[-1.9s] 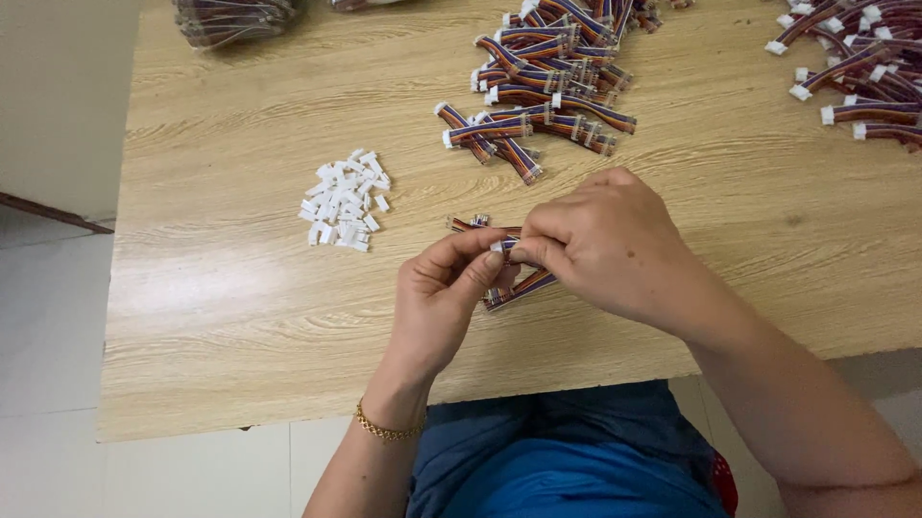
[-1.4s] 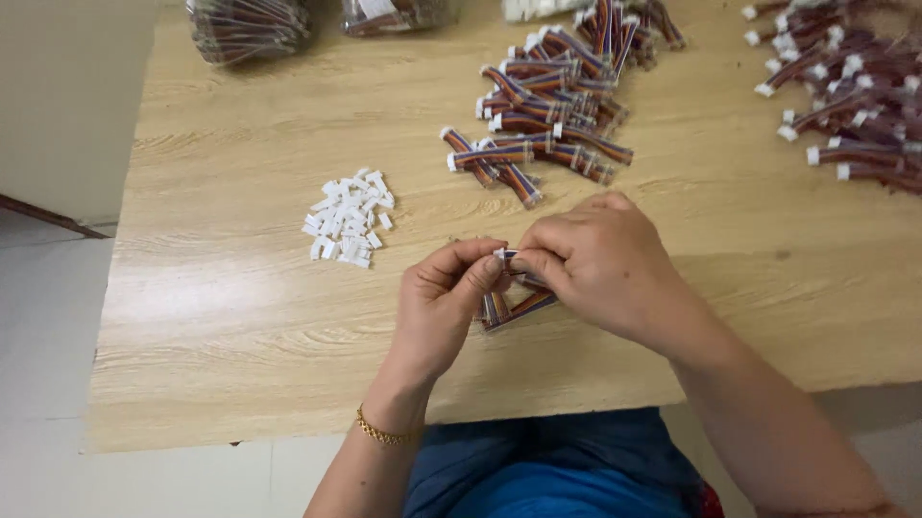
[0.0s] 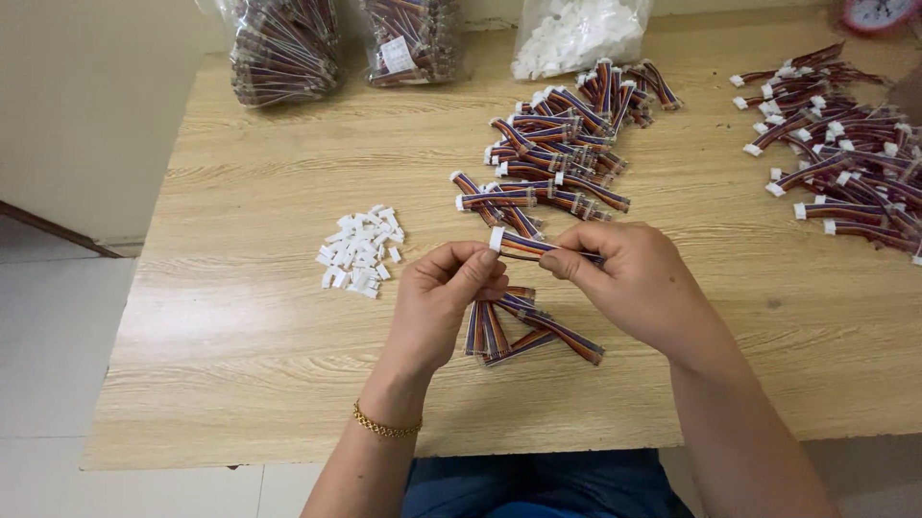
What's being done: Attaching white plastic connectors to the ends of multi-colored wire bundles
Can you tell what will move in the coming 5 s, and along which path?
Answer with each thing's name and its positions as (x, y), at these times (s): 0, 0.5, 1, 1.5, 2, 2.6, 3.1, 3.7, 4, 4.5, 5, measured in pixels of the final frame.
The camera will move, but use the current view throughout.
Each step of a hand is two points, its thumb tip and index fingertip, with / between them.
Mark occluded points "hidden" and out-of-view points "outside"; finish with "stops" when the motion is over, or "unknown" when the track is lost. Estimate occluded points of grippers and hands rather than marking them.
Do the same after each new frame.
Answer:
multi-colored wire bundle: (545, 252) (534, 248) (526, 263) (526, 266) (528, 267) (527, 269) (528, 269) (526, 268) (526, 270) (523, 264) (532, 195)
white plastic connector: (497, 239) (494, 239) (494, 257) (497, 265) (497, 266) (499, 268) (502, 268) (501, 265) (502, 266) (506, 262) hidden
left hand: (487, 254)/(494, 254) (498, 262)/(504, 261) (490, 262)/(500, 246) (489, 270)/(499, 250) (489, 270)/(501, 251) (493, 271)/(503, 253) (494, 271)/(504, 253) (499, 274)/(502, 255) (501, 276)/(504, 258) (504, 273)/(506, 254) (493, 195)/(497, 183)
right hand: (551, 255)/(549, 264) (520, 259)/(524, 253) (520, 287)/(522, 286) (526, 285)/(533, 292) (527, 281)/(535, 292) (528, 281)/(541, 293) (525, 278)/(538, 292) (520, 283)/(533, 295) (522, 280)/(533, 292) (521, 276)/(531, 285) (575, 291)/(578, 264)

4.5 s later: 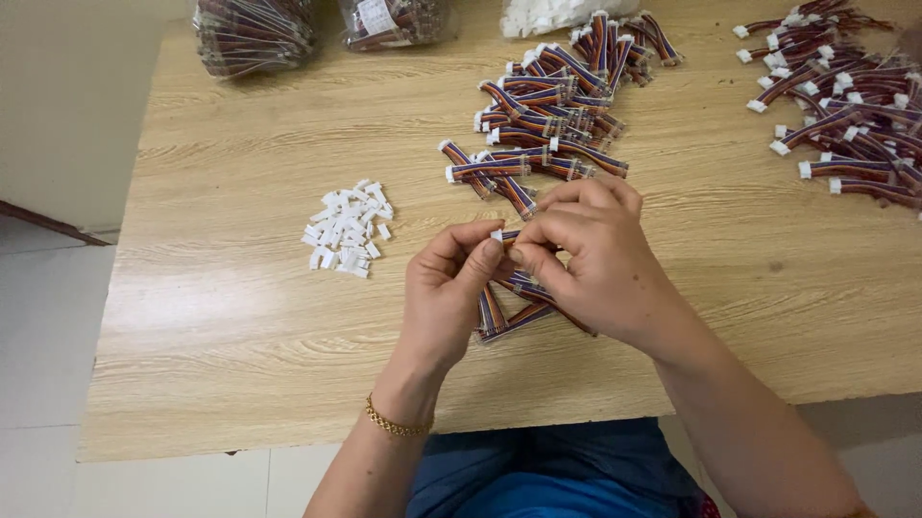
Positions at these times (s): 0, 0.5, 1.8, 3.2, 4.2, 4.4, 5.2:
multi-colored wire bundle: (516, 237) (523, 163) hidden (516, 168) stops
white plastic connector: (497, 236) hidden hidden (477, 159) stops
multi-colored wire bundle: (558, 307) (558, 307) hidden (556, 264) (560, 258) (553, 251) (559, 262)
left hand: (496, 247)/(498, 227) (482, 165)/(486, 151) (490, 275)/(498, 258) (552, 278)/(562, 275) (517, 276)/(526, 285) (510, 272)/(515, 285) (524, 261)/(525, 258)
right hand: (514, 250)/(524, 259) (571, 263)/(574, 235) (512, 257)/(515, 254) (576, 246)/(572, 226) (606, 248)/(607, 213) (595, 240)/(594, 202) (544, 252)/(546, 266)

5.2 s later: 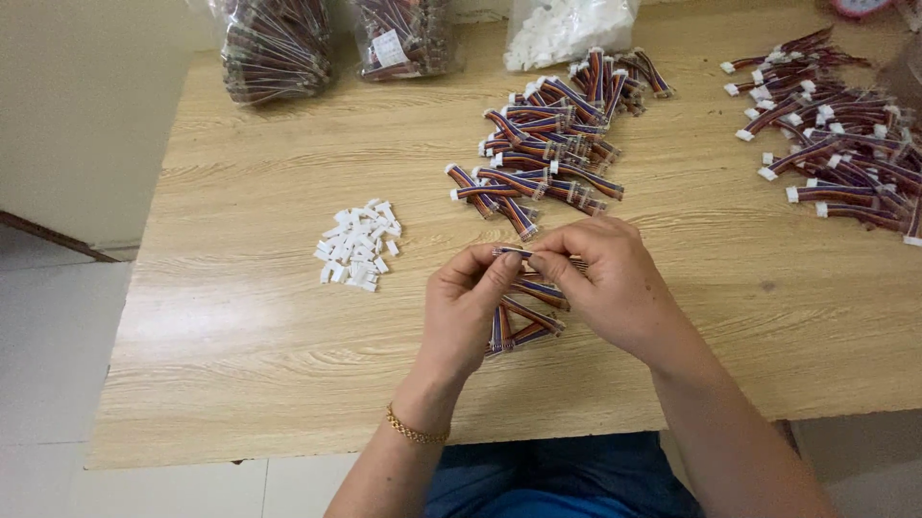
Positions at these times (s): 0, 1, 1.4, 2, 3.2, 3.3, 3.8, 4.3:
multi-colored wire bundle: (545, 259) (543, 262) (543, 275) (532, 280) (535, 285) (537, 286) stops
white plastic connector: hidden hidden hidden hidden (472, 258) (486, 268) (493, 278) (495, 281)
left hand: (515, 259)/(515, 257) (514, 253)/(518, 244) (507, 264)/(509, 255) (497, 269)/(500, 261) (483, 271)/(476, 250) (494, 277)/(489, 260) (477, 272)/(487, 264) (484, 281)/(495, 261)
right hand: (531, 248)/(533, 261) (533, 258)/(535, 268) (532, 266)/(532, 276) (515, 281)/(518, 275) (529, 288)/(529, 296) (531, 290)/(529, 296) (531, 293)/(529, 303) (530, 297)/(531, 310)

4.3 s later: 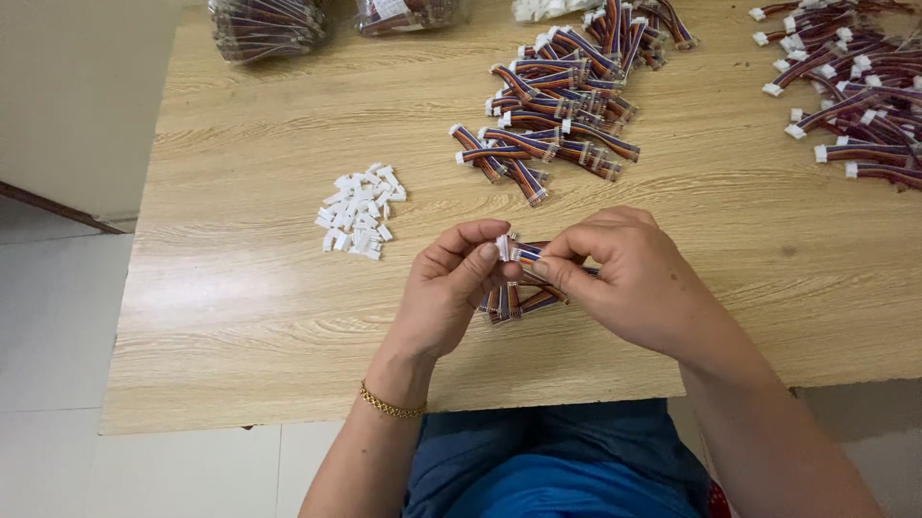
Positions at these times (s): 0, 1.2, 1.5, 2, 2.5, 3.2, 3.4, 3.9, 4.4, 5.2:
multi-colored wire bundle: (549, 259) (548, 259) (548, 259) (547, 257) (548, 254) (548, 254) (542, 253) (533, 249) (537, 250) (528, 246)
left hand: (493, 248)/(503, 227) (496, 251)/(509, 232) (504, 259)/(511, 238) (506, 257)/(511, 237) (507, 259)/(512, 239) (512, 262)/(516, 243) (513, 261)/(513, 232) (507, 254)/(514, 239) stops
right hand: (541, 263)/(542, 276) (544, 258)/(547, 275) (543, 259)/(554, 271) (540, 254)/(552, 269) (545, 252)/(552, 265) (542, 252)/(551, 267) (542, 251)/(549, 258) (535, 248)/(544, 262) (535, 250)/(537, 257) (535, 244)/(545, 257)

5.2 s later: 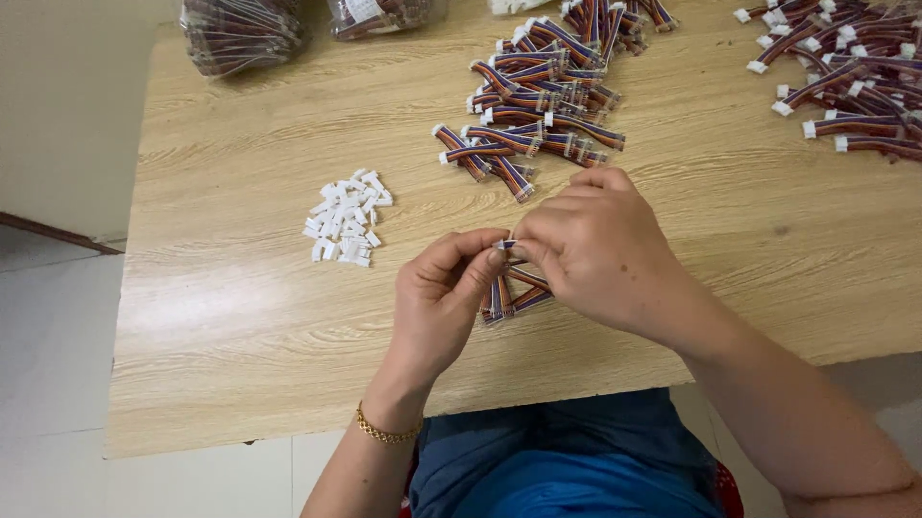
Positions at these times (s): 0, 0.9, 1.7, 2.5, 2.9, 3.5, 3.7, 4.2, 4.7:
multi-colored wire bundle: (514, 245) (543, 230) (524, 224) (512, 242) (517, 242) (518, 243) (516, 242) (509, 238) (508, 231)
white plastic connector: (500, 245) (492, 223) (486, 219) (481, 241) (484, 245) (490, 245) (491, 243) (492, 238) (494, 229)
left hand: (499, 256)/(506, 237) (482, 241)/(488, 237) (484, 243)/(487, 247) (476, 244)/(485, 227) (477, 247)/(487, 233) (486, 250)/(490, 232) (487, 249)/(491, 231) (491, 247)/(491, 232) (487, 235)/(491, 222)
right hand: (521, 243)/(532, 255) (542, 235)/(548, 250) (513, 237)/(514, 228) (517, 281)/(522, 279) (518, 261)/(533, 274) (518, 256)/(535, 265) (514, 258)/(530, 262) (509, 247)/(522, 256) (511, 238)/(521, 244)

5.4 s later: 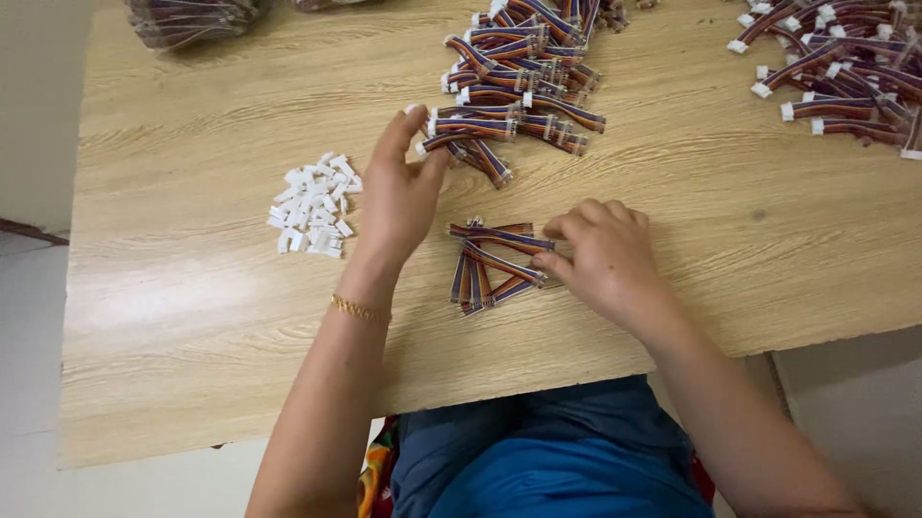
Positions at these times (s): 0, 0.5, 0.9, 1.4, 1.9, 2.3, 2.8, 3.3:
multi-colored wire bundle: (501, 237) (512, 233) (545, 202) (532, 227) (528, 217) (527, 228) (546, 253) (507, 269)
left hand: (445, 155)/(421, 107) (473, 211)/(479, 181) (487, 204)/(492, 176) (530, 249)/(536, 233) (525, 239)/(532, 241) (518, 240)/(519, 257) (500, 278)/(509, 281) (497, 282)/(496, 281)
right hand: (540, 263)/(550, 236) (547, 249)/(545, 236) (568, 185)/(564, 172) (549, 202)/(549, 177) (537, 218)/(534, 179) (538, 221)/(527, 188) (593, 232)/(601, 189) (516, 271)/(511, 252)

